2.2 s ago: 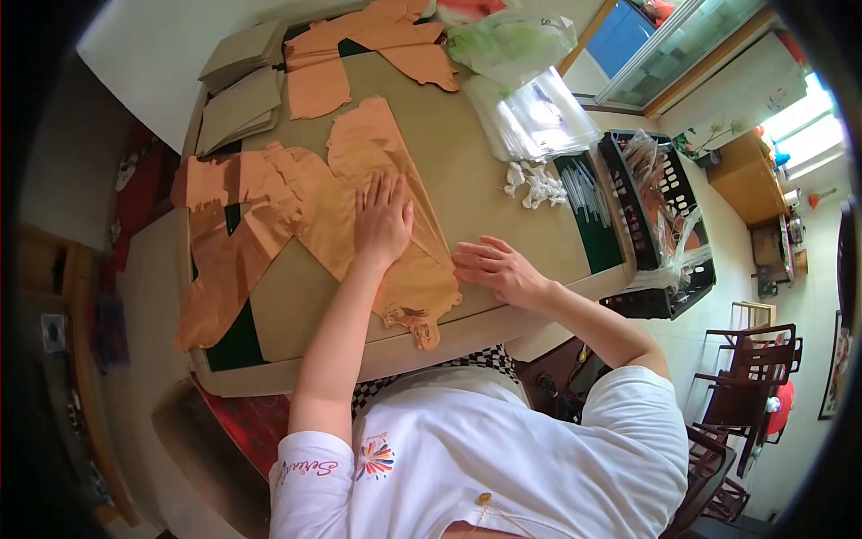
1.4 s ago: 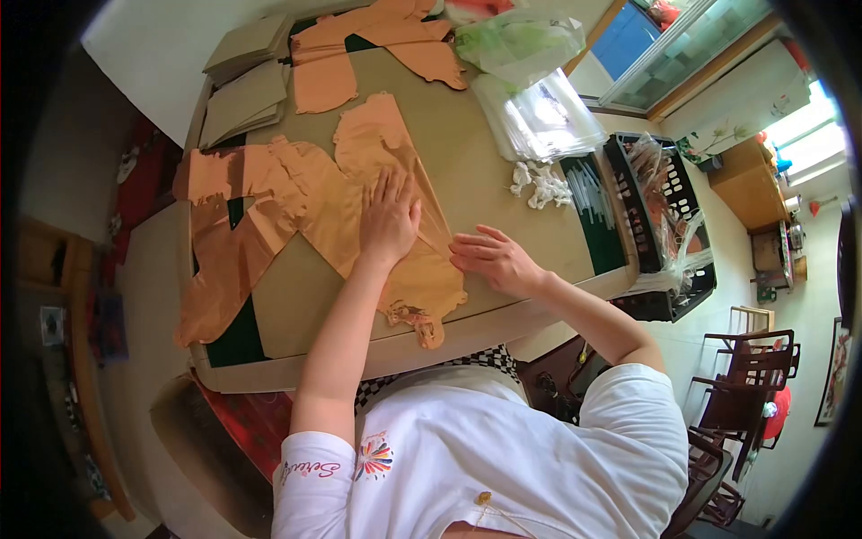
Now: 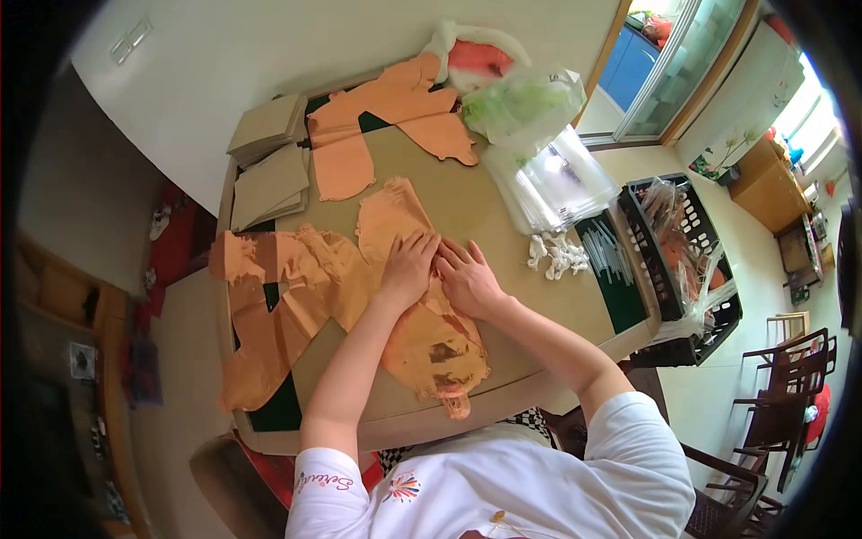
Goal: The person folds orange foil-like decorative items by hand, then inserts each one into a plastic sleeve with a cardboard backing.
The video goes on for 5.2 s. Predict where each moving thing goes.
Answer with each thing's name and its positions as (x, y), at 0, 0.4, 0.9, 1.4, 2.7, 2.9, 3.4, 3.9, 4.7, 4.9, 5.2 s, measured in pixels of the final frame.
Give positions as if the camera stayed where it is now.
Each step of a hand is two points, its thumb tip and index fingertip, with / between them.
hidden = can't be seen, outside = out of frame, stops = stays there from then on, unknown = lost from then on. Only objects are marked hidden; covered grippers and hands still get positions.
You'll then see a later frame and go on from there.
orange foil letter balloon: (411, 299) (407, 292) (410, 293) (399, 300) (404, 295) (403, 296) (410, 296) (409, 297) (407, 297) (389, 298) (396, 298)
left hand: (433, 264)/(434, 237) (413, 225)/(418, 202) (422, 246)/(418, 223) (429, 299)/(425, 272) (373, 229)/(357, 222) (365, 225)/(352, 226) (384, 207)/(374, 210) (379, 217)/(368, 206) (374, 229)/(366, 219) (306, 244)/(289, 242) (310, 244)/(306, 243)
right hand: (446, 279)/(437, 256) (447, 279)/(438, 255) (448, 277)/(439, 254) (423, 269)/(410, 248) (411, 273)/(405, 249) (409, 279)/(403, 250) (408, 279)/(403, 249) (409, 279)/(404, 251) (411, 277)/(411, 243) unknown

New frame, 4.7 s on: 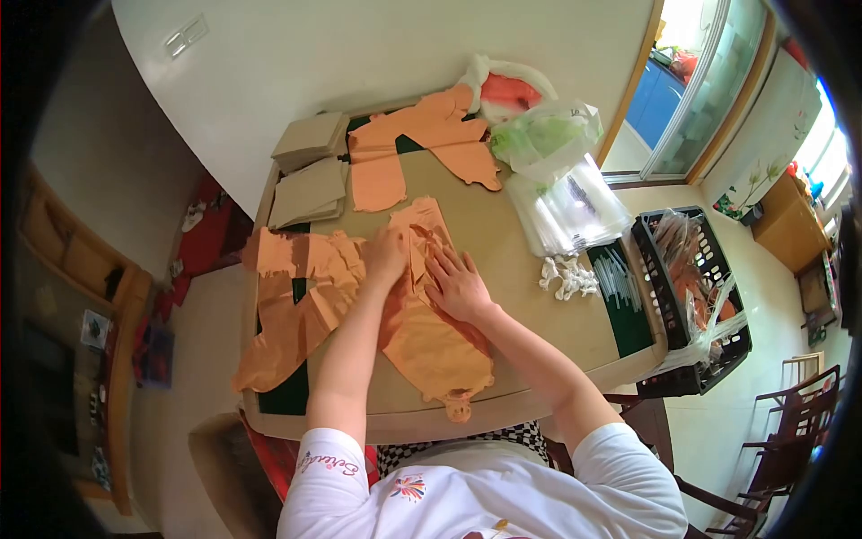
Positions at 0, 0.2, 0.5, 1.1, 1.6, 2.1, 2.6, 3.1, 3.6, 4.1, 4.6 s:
left hand: (401, 241)/(395, 231) (337, 247)/(322, 244) (340, 248)/(337, 247) (389, 287)/(378, 266) (423, 297)/(407, 271) (419, 290)/(403, 266) (422, 293)/(407, 269) (427, 382)/(435, 348) (414, 309)/(407, 287) (416, 295)/(400, 271) (422, 354)/(414, 319)

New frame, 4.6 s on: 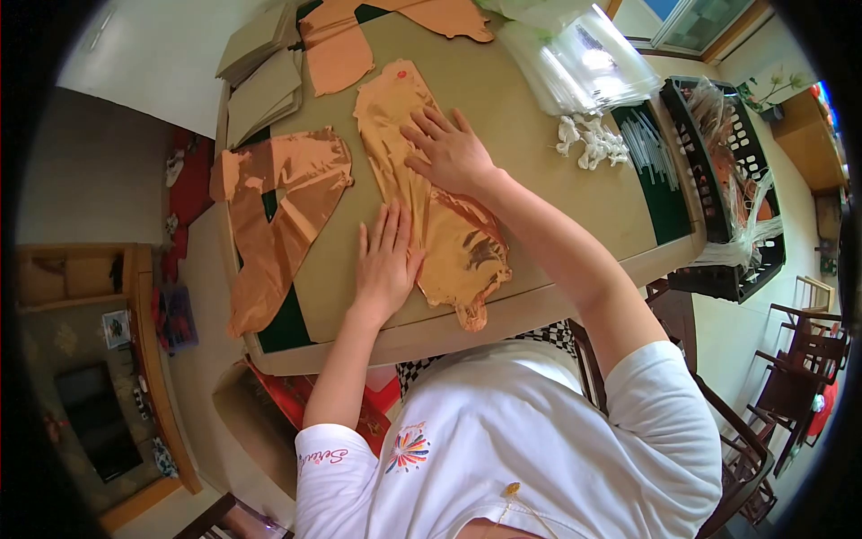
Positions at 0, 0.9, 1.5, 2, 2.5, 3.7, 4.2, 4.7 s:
left hand: (420, 251)/(403, 208) (379, 185)/(370, 158) (402, 220)/(391, 188) (419, 286)/(406, 245) (424, 194)/(406, 163) stops

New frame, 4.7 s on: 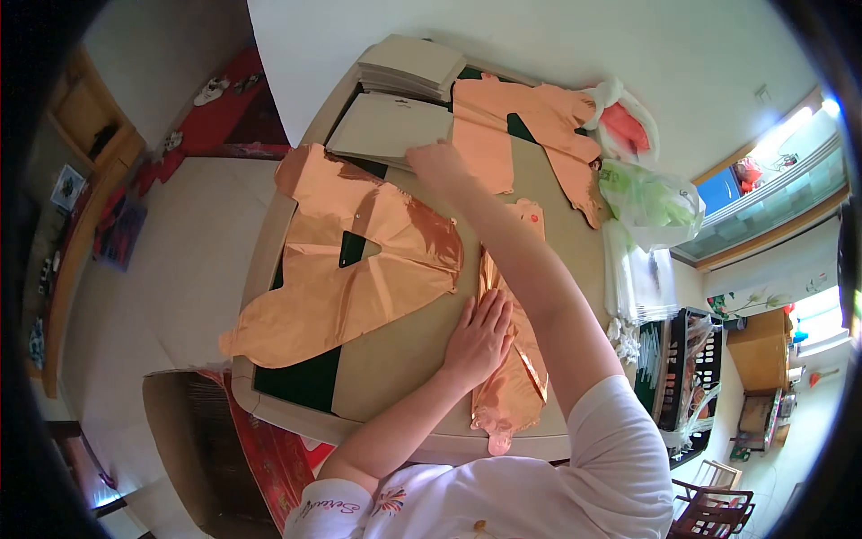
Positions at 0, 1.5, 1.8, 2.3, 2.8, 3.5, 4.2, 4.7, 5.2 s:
orange foil letter balloon: (510, 325) (509, 328) (508, 331) (508, 331) (508, 331) (508, 331) (508, 331) (500, 319) (509, 352)
grey cardboard backing sheet: (391, 129) (524, 331) (521, 323) (516, 326) (515, 325) (518, 328) (513, 334) (517, 338) (524, 335)
left hand: (510, 337)/(507, 304) (490, 330)/(487, 297) (484, 339)/(486, 307) (472, 429)/(483, 412) (473, 409)/(482, 399) (480, 365)/(488, 348) (503, 352)/(507, 323) (501, 356)/(503, 328) (495, 359)/(496, 334)
right hand: (414, 168)/(416, 163) (561, 378)/(554, 367) (521, 347)/(526, 318) (519, 347)/(522, 321) (518, 349)/(522, 322) (520, 347)/(523, 319) (529, 337)/(532, 311) (538, 248)/(542, 251) (560, 296)/(552, 285)

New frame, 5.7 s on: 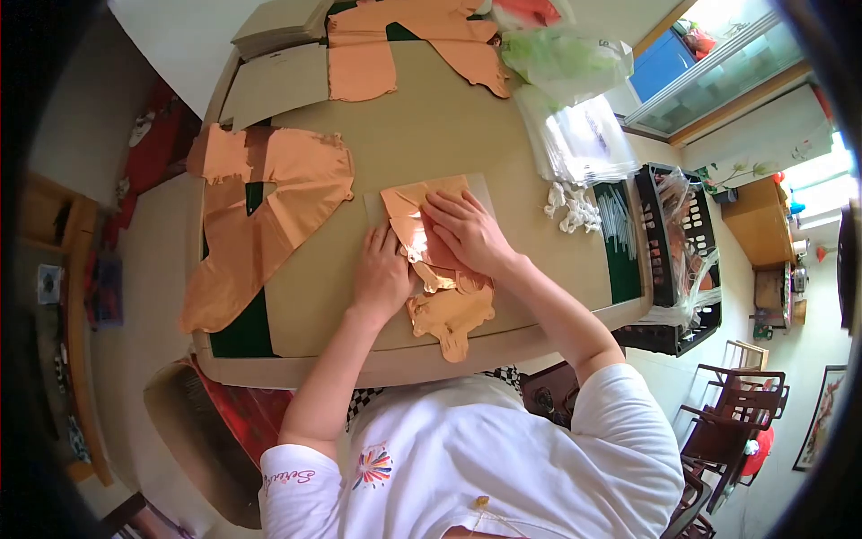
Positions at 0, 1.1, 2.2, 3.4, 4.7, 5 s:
orange foil letter balloon: (438, 256) (441, 252) (442, 257) (445, 263) (435, 238) (439, 233)
grey cardboard backing sheet: (431, 229) (431, 229) (431, 229) (451, 241) (485, 292) (524, 337)
left hand: (417, 261)/(413, 228) (419, 231)/(407, 199) (424, 217)/(414, 197) (418, 230)/(398, 195) (375, 240)/(371, 208) (438, 294)/(448, 265)
right hand: (441, 226)/(429, 204) (446, 257)/(434, 232) (442, 216)/(438, 189) (496, 301)/(482, 275) (523, 267)/(522, 265) (570, 309)/(566, 304)

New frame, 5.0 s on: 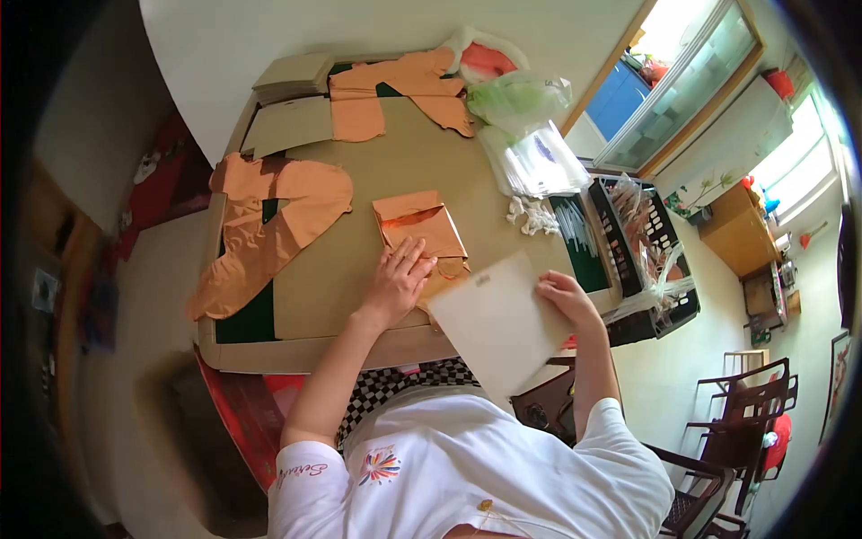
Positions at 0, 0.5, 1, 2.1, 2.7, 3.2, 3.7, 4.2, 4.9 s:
orange foil letter balloon: (420, 234) (415, 226) (415, 226) (413, 224) (405, 211) (426, 247) (426, 272) stops
grey cardboard backing sheet: (501, 323) (442, 295) (447, 300) (435, 293) (421, 281) (427, 285) (435, 292) (435, 292) (426, 289)
left hand: (420, 282)/(428, 257) (371, 257)/(375, 242) (441, 270)/(445, 242) (391, 197)/(389, 210) (382, 224)/(382, 223) (392, 250)/(396, 247) (391, 272)/(398, 264) (384, 263)/(388, 247) (437, 278)/(433, 245)
right hand: (536, 287)/(533, 285) (480, 267)/(478, 253) (482, 273)/(480, 256) (450, 287)/(446, 263) (437, 278)/(434, 255) (436, 281)/(433, 256) (480, 244)/(471, 233) (443, 268)/(437, 242) (451, 235)/(453, 230)

